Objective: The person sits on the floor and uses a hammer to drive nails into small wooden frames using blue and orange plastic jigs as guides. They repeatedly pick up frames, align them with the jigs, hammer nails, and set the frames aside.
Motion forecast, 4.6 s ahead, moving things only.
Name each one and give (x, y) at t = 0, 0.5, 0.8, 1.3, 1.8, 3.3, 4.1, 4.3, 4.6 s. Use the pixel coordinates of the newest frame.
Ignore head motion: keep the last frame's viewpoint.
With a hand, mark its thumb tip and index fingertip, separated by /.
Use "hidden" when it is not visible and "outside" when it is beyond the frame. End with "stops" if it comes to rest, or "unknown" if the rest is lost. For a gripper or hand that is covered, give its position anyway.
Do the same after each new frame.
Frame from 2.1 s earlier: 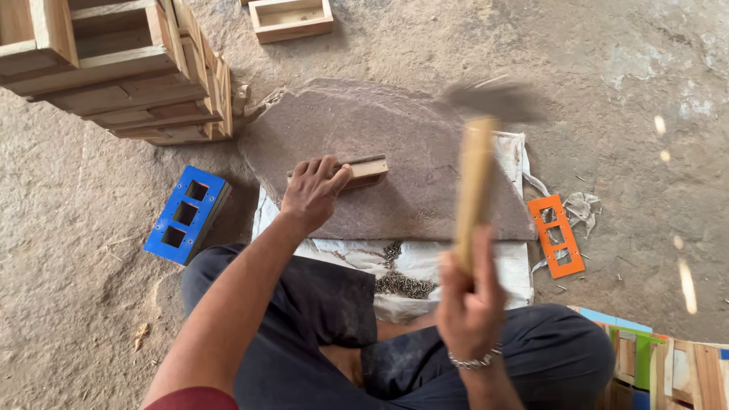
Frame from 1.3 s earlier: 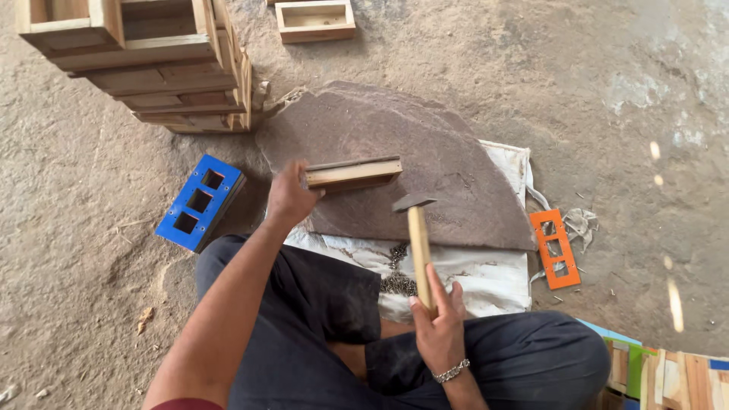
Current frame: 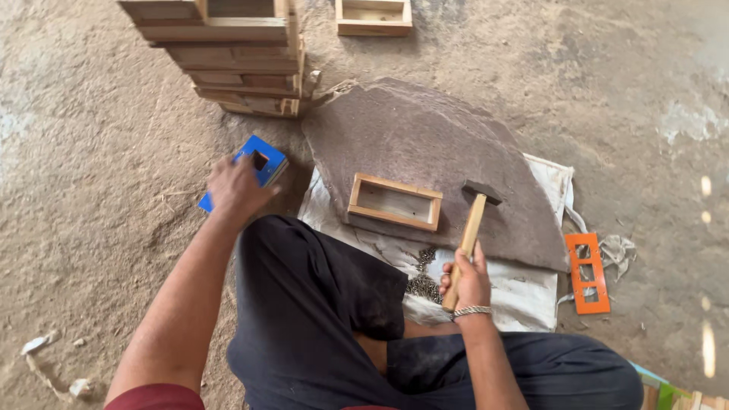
hammer with wooden handle: (473, 228) (478, 231) (474, 228) (477, 223) (477, 223) (477, 223) (481, 237) (493, 238) (491, 238)
small wooden box frame: (395, 203) (395, 203) (395, 203) (401, 211) (404, 207) (405, 197) (422, 202) stops
blue plate with three square holes: (245, 172) (298, 169) (401, 202) (401, 205) (405, 203) (405, 195) stops
left hand: (282, 187)/(247, 161) (310, 198)/(295, 154) (397, 227)/(412, 176) (379, 219)/(362, 194) (373, 225)/(356, 169) (378, 212)/(367, 197) (416, 284)/(420, 275) (419, 284)/(420, 282) (427, 290)/(427, 289)
right hand: (458, 251)/(468, 234) (451, 261)/(467, 249) (447, 259)/(473, 251) (414, 231)/(455, 209) (426, 238)/(461, 188) (426, 228)/(468, 184) (454, 271)/(479, 254) (483, 270)/(493, 254) (475, 269)/(478, 255)

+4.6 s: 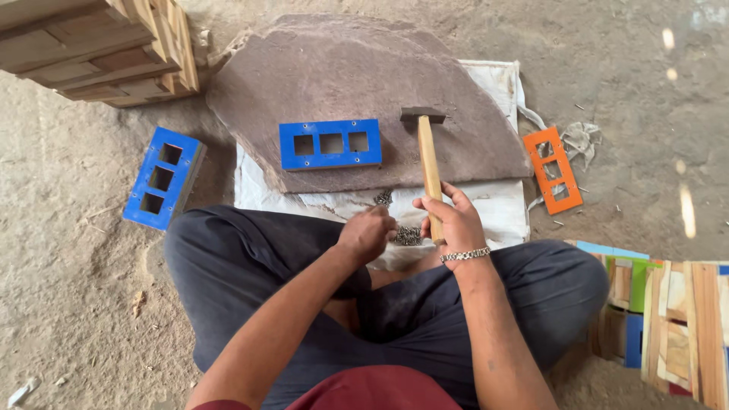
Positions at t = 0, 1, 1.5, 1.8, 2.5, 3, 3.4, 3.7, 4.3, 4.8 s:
hammer with wooden handle: (429, 163) (426, 161) (424, 156) (424, 158) (388, 148) (381, 154) (407, 106) (453, 147) (409, 144) (438, 165)
left hand: (392, 234)/(392, 232) (344, 126)/(345, 120) (350, 132)/(353, 126) (354, 137)/(355, 130) (355, 131)/(344, 104) (353, 131)/(337, 101) (342, 128)/(330, 96) (342, 125)/(333, 101) (345, 123)/(337, 103) (291, 171)/(296, 105)
right hand: (427, 199)/(430, 184) (414, 206)/(422, 189) (417, 201)/(419, 188) (426, 190)/(416, 183) (399, 214)/(410, 176) (399, 216)/(407, 178) (425, 198)/(443, 156) (412, 201)/(430, 171) (416, 209)/(435, 173) (427, 199)/(449, 175)

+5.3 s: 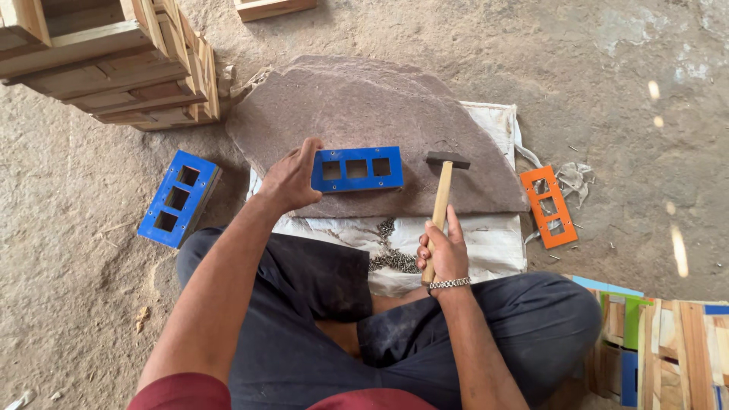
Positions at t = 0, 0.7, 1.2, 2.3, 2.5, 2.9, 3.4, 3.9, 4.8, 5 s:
hammer with wooden handle: (442, 199) (441, 202) (442, 202) (416, 183) (386, 190) (372, 177) (371, 180) (372, 181) (371, 181) (396, 187)
left hand: (320, 195)/(320, 147) (399, 268)/(397, 260) (387, 234)/(392, 229) (342, 157)/(342, 153) (340, 156)/(344, 152) (339, 156)/(331, 127) (340, 156)/(321, 124) (337, 160)/(316, 124) (322, 146)/(320, 136) (345, 170)/(340, 140)
right hand: (429, 224)/(448, 204) (430, 225)/(446, 204) (430, 225)/(446, 204) (410, 244)/(430, 210) (394, 249)/(403, 213) (381, 232)/(388, 196) (381, 235)/(387, 200) (379, 234)/(388, 195) (377, 238)/(392, 204) (395, 246)/(414, 211)

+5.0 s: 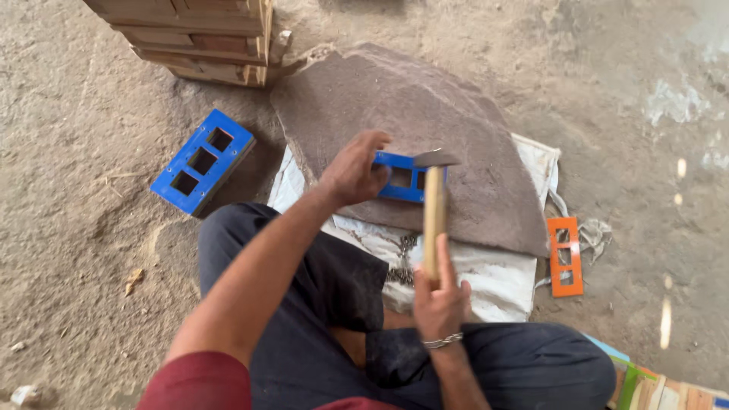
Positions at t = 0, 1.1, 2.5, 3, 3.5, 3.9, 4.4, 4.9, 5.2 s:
hammer with wooden handle: (434, 205) (460, 226) (464, 207) (434, 204) (450, 205) (457, 227) (432, 210) (443, 215) (444, 218)
small wooden box frame: (399, 180) (363, 172) (391, 167) (397, 167) (398, 161) (399, 169) stops
blue plate with three square holes: (399, 177) (365, 167) (379, 180) (383, 183) (383, 176) (375, 162) stops
left hand: (383, 173)/(388, 143) (456, 317)/(462, 286) (381, 201)/(380, 156) (384, 200)/(384, 162) (387, 194)/(389, 134) (394, 282)/(400, 258) (398, 278)/(395, 277) (385, 148)/(386, 143) (388, 148)/(392, 142)
right hand: (418, 264)/(446, 234) (440, 259)/(464, 237) (442, 263)/(472, 233) (432, 263)/(453, 222) (441, 262)/(466, 226) (440, 261)/(463, 236) (420, 258)/(441, 228) (426, 258)/(448, 231) (426, 261)/(448, 235)

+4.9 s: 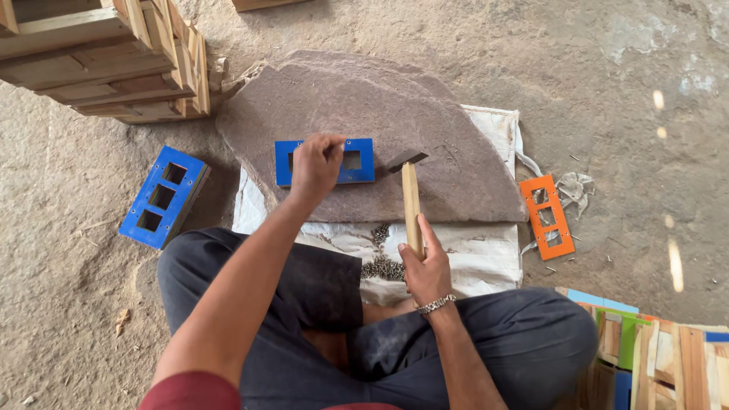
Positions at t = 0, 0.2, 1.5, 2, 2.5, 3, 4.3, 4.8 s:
hammer with wooden handle: (411, 200) (412, 202) (385, 179) (389, 171) (558, 101) (405, 148) (424, 197) (426, 202)
left hand: (342, 147)/(342, 142) (345, 146)/(348, 140) (353, 150)/(343, 115) (354, 151)/(338, 113) (338, 144)/(331, 116) (340, 144)/(335, 120) (394, 266)/(390, 262) (304, 151)/(306, 146)
right hand: (402, 246)/(421, 214) (401, 249)/(421, 219) (388, 234)/(400, 197) (391, 230)/(404, 194) (474, 206)/(529, 174) (392, 218)/(410, 188) (408, 236)/(432, 208) (410, 239)/(436, 211)

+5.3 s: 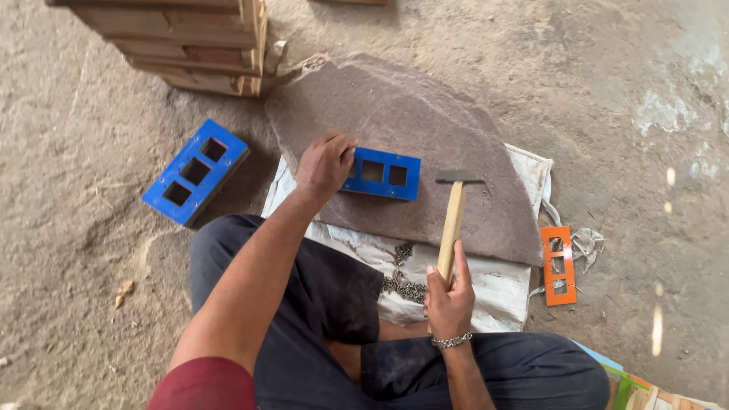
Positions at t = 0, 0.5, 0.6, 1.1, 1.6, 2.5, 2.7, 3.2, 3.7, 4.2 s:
hammer with wooden handle: (452, 220) (399, 197) (393, 197) (389, 179) (389, 182) (418, 156) (398, 193) (427, 240) (395, 243) (410, 220)
small wooden box frame: (371, 174) (371, 174) (371, 174) (371, 174) (371, 174) (371, 174) (371, 174) (370, 176) outside outside
blue plate with three square holes: (371, 171) (371, 171) (371, 171) (371, 171) (371, 171) (371, 171) (371, 171) (378, 175) outside outside
left hand: (351, 150)/(354, 144) (354, 150)/(358, 147) (353, 152)/(359, 145) (352, 152)/(346, 117) (353, 153)/(343, 115) (337, 148)/(336, 131) (339, 146)/(337, 128) (358, 198)/(358, 153) (659, 383)/outside outside
right hand: (429, 271)/(458, 244) (395, 259)/(414, 223) (392, 254)/(408, 217) (389, 240)/(402, 203) (390, 242)/(403, 204) (404, 229)/(427, 201) (389, 254)/(414, 223) (396, 275)/(417, 263) (383, 248)/(402, 235) (378, 261)/(390, 247)

